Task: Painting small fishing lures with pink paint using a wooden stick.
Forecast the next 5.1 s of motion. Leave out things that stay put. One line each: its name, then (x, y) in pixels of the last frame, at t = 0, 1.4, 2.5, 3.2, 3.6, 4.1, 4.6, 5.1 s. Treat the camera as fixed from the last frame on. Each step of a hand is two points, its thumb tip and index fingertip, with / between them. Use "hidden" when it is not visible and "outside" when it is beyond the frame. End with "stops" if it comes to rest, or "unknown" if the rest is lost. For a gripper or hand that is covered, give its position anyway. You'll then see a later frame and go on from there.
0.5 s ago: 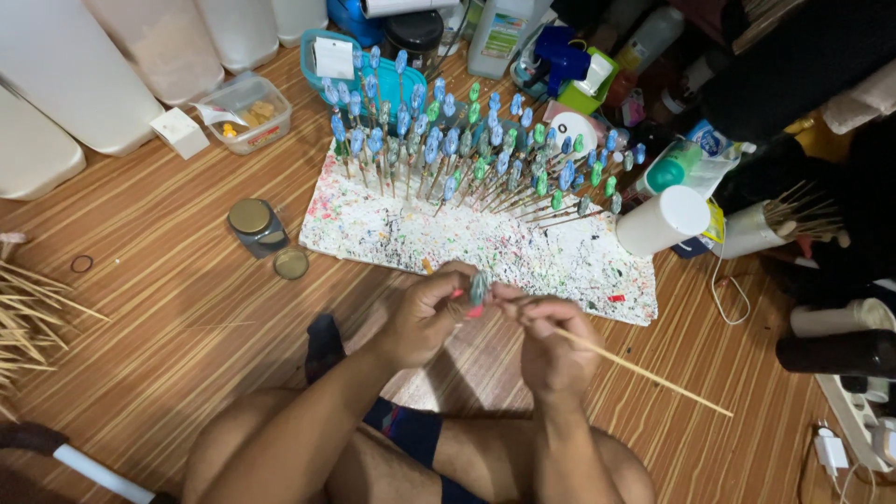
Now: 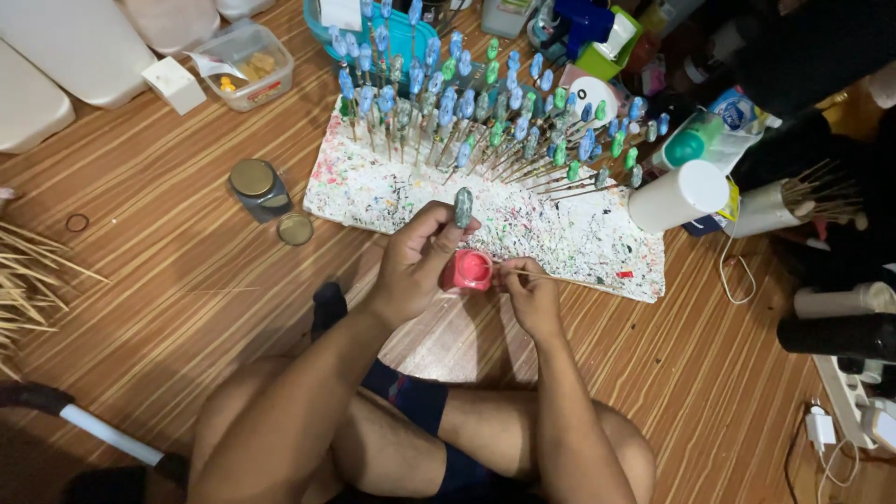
grey-green fishing lure on a stick: (463, 207) (504, 254) (477, 237) (496, 272) (492, 284) (492, 284) (494, 284) (513, 264)
long thin wooden stick: (549, 277) (626, 280) (550, 274) (631, 314) (625, 316) (626, 318) (623, 318) (521, 348)
left hand: (459, 229)/(478, 231) (480, 253)/(501, 241) (461, 238)/(481, 236) (484, 259)/(505, 263) (496, 269)/(516, 278) (493, 269)/(510, 281) (497, 270)/(517, 277) (498, 267)/(512, 254)
right hand: (506, 272)/(502, 268) (594, 274)/(578, 267) (492, 272)/(487, 267) (579, 305)/(568, 298) (557, 304)/(547, 303) (548, 307)/(541, 300) (560, 300)/(553, 289) (487, 269)/(487, 252)

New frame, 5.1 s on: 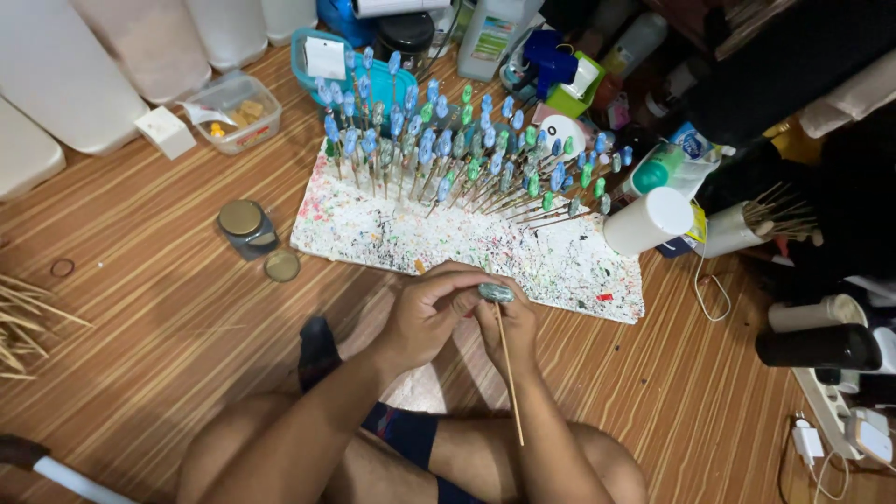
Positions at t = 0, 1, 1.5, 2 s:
grey-green fishing lure on a stick: (496, 293) (437, 181) (426, 177) (429, 175)
long thin wooden stick: (510, 374) (502, 283) (497, 281) (493, 275)
left hand: (482, 296)/(494, 283) (426, 201)/(428, 200) (418, 193)/(419, 192) (417, 191)/(420, 190)
right hand: (473, 299)/(472, 282) (475, 242)/(471, 234) (468, 241)/(464, 238) (466, 243)/(461, 240)

